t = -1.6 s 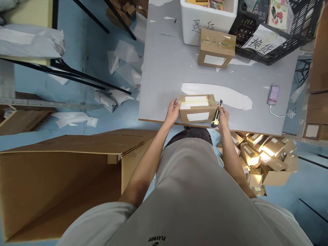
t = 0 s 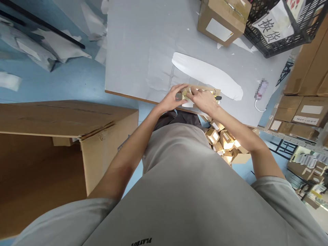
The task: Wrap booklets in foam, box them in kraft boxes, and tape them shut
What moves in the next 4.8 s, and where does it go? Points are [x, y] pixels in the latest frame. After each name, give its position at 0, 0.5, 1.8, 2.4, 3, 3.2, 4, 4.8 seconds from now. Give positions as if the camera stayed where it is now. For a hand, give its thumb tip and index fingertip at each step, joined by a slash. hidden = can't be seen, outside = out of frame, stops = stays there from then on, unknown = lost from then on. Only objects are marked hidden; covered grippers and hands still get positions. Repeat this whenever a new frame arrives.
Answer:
small kraft box with white labels: [197, 96] [201, 98] [213, 92] [214, 88] [214, 85] [214, 86] [214, 89] [214, 90]
yellow and black utility knife: [208, 96] [236, 102] [238, 95] [220, 96] [209, 96] [208, 96] [211, 101] [208, 107]
left hand: [188, 103]/[187, 85] [191, 101]/[187, 86] [200, 92]/[200, 83] [211, 82]/[205, 80] stops
right hand: [192, 98]/[188, 95] [225, 100]/[219, 99] [230, 89]/[231, 91] [219, 95]/[217, 96] [208, 95]/[205, 96] [208, 93]/[205, 95] [212, 102]/[208, 104] [211, 111]/[206, 112]

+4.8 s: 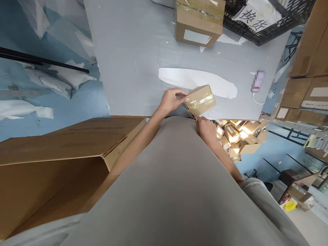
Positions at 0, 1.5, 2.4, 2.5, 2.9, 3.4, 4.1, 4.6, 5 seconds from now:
small kraft box with white labels: [199, 101] [199, 98] [189, 101] [183, 102] [176, 101] [178, 101] [175, 100] [179, 102] [177, 102]
yellow and black utility knife: [195, 118] [212, 103] [217, 111] [208, 107] [201, 106] [175, 107] [169, 101] [208, 102] [205, 107]
left hand: [192, 99]/[188, 96] [208, 106]/[211, 100] [192, 108]/[198, 100] [181, 109]/[184, 100] [160, 105]/[158, 98] [164, 107]/[164, 98] [164, 106]/[164, 97] [164, 103]/[162, 98] [158, 103]/[154, 98]
right hand: [198, 123]/[195, 123] [214, 106]/[211, 102] [214, 107]/[210, 109] [205, 101]/[204, 106] [195, 100]/[197, 104] [172, 109]/[172, 105] [173, 102]/[172, 104] [211, 105]/[208, 104] [195, 101]/[197, 104]

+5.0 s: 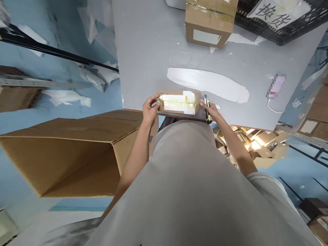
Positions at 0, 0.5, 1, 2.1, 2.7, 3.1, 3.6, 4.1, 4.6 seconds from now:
small kraft box with white labels: [179, 103] [209, 100] [205, 103] [204, 104] [204, 103] [205, 104] [208, 103] [207, 101] [208, 105]
yellow and black utility knife: [208, 109] [235, 106] [229, 106] [195, 117] [226, 109] [225, 114] [225, 113] [222, 107] [222, 112]
left hand: [160, 101]/[158, 96] [196, 104]/[193, 90] [194, 97]/[193, 94] [191, 98]/[193, 96] [194, 101]/[191, 91] [192, 102]/[193, 94] [218, 114]/[219, 103] stops
right hand: [198, 102]/[201, 106] [225, 101]/[228, 100] [222, 102]/[223, 97] [195, 120]/[193, 119] [220, 106]/[222, 105] [220, 106]/[220, 108] [222, 110]/[221, 105] [223, 111]/[222, 105] [223, 115]/[222, 113]

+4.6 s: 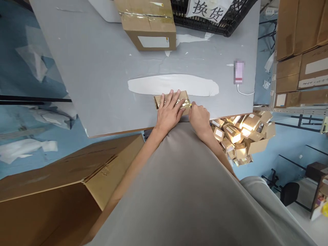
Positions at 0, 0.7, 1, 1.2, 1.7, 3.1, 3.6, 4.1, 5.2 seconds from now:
small kraft box with white labels: [173, 103] [174, 103] [174, 102] [174, 103] [163, 109] [170, 104] [171, 103] [158, 107] [172, 101]
yellow and black utility knife: [191, 106] [193, 112] [196, 117] [198, 120] [200, 110] [164, 108] [186, 102] hidden [182, 102]
left hand: [186, 108]/[187, 98] [186, 107]/[187, 98] [185, 108]/[186, 97] [185, 109]/[186, 97] [163, 115]/[162, 102] [157, 113]/[156, 102] [158, 113]/[156, 103] [141, 114]/[136, 107] [157, 99]/[155, 96]
right hand: [193, 108]/[192, 107] [195, 114]/[193, 112] [194, 112]/[193, 107] [193, 109]/[189, 106] [193, 102]/[194, 106] [163, 111]/[165, 110] [162, 111]/[166, 111] unknown

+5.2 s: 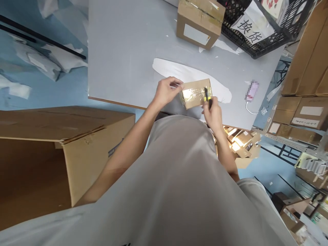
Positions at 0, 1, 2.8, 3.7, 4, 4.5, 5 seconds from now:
small kraft box with white labels: [195, 95] [195, 96] [189, 99] [188, 95] [187, 91] [193, 94] [196, 100]
yellow and black utility knife: [208, 98] [220, 113] stops
left hand: [182, 87]/[181, 84] [179, 96]/[179, 97] unknown
right hand: [199, 102]/[202, 97] [204, 94]/[205, 86] [199, 101]/[202, 100] [199, 100]/[205, 90] [196, 99]/[204, 85] [200, 100]/[207, 86] [213, 102]/[219, 93]

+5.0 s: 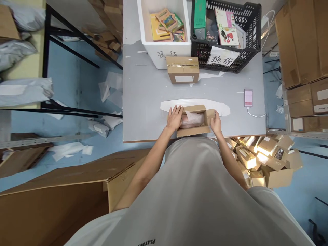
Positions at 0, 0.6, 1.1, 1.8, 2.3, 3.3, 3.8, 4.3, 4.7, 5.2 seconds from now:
small kraft box with white labels: [194, 120] [191, 121] [191, 126] stops
white foam wrapping sheet: [193, 119] [194, 121] [188, 122] [189, 121] [208, 111] [216, 105] stops
small pink booklet: hidden hidden hidden hidden [192, 123] [190, 122] [190, 121] [192, 122] [188, 122] [177, 90]
left hand: [180, 120]/[184, 107] [193, 121]/[195, 120] [188, 117]/[188, 112] [186, 117]/[185, 113] [191, 119]/[191, 114] [193, 127]/[188, 121] unknown
right hand: [210, 117]/[213, 109] [209, 119]/[207, 112] [195, 120]/[192, 119] [192, 130]/[195, 111] [209, 112]/[207, 108] [205, 117]/[204, 114] [194, 123]/[194, 123] [191, 122]/[193, 122] [197, 119]/[196, 112] [192, 98]/[190, 93]

